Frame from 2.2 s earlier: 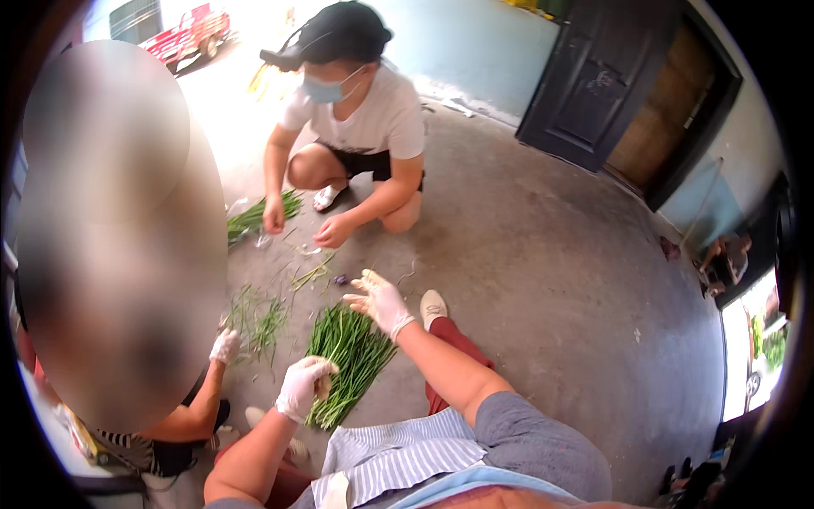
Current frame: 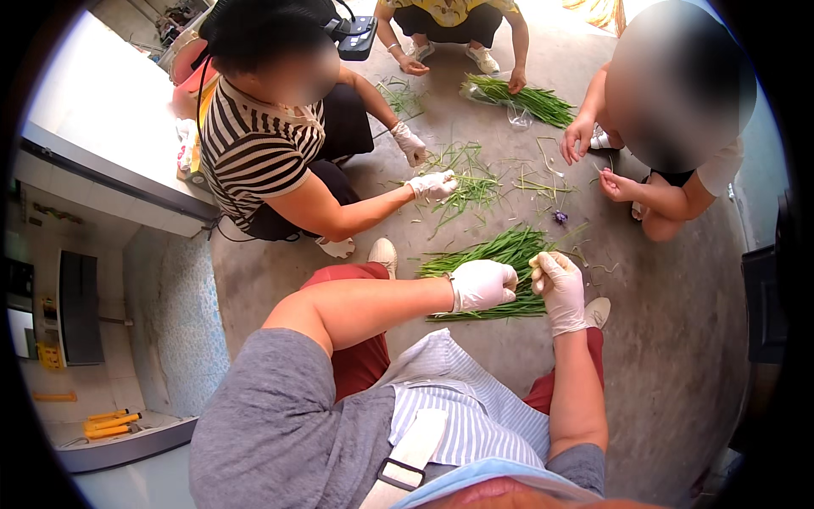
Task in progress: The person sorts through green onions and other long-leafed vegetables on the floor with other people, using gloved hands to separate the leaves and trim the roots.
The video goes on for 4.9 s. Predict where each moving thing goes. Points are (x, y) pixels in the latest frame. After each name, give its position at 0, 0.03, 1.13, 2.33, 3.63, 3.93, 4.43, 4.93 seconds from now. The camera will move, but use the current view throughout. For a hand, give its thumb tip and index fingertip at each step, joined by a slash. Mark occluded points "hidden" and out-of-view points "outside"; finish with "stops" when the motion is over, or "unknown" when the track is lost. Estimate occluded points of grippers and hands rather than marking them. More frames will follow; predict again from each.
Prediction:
left hand: (513, 295)/(510, 286) (513, 295)/(510, 286) (507, 288)/(507, 282) (514, 278)/(514, 275) (456, 287)/(454, 285) (447, 297)/(445, 294) (424, 292)/(420, 291) (438, 292)/(434, 286)
right hand: (544, 254)/(537, 260) (541, 256)/(534, 262) (534, 262)/(529, 263) (539, 258)/(534, 259) (572, 246)/(565, 245) (565, 254)/(558, 252) (557, 250)/(549, 250) (543, 257)/(533, 265)

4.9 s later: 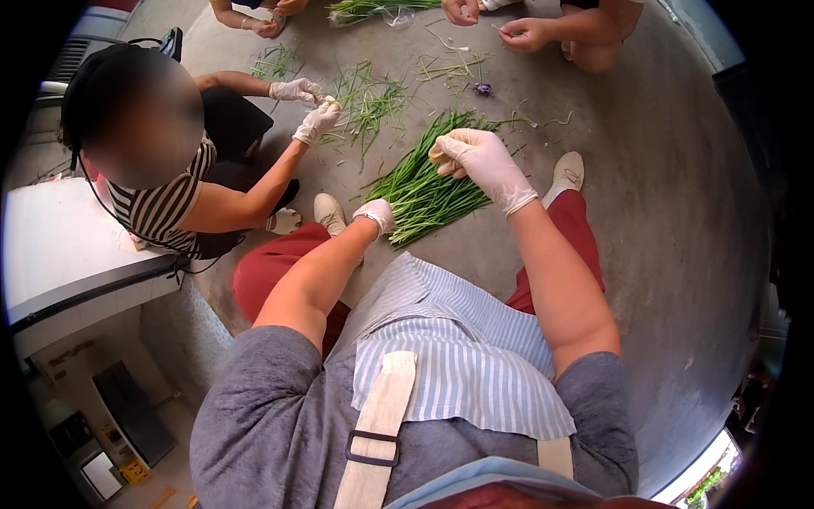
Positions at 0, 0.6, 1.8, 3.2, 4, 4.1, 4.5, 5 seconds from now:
green onion stalk: hidden (430, 189) (419, 190) (405, 184) (407, 176) (408, 175) hidden hidden
left hand: (389, 221)/(385, 217) (417, 204)/(407, 195) (416, 218)/(403, 208) (399, 164)/(395, 178) (401, 163)/(397, 170) (408, 169)/(400, 168) (392, 134)/(372, 95) (360, 128)/(316, 102)
right hand: (443, 140)/(439, 153) (429, 202)/(436, 196) (422, 202)/(425, 192) (418, 199)/(423, 183) (408, 191)/(408, 176) (412, 189)/(411, 171) (413, 138)/(421, 90) (386, 122)/(399, 68)

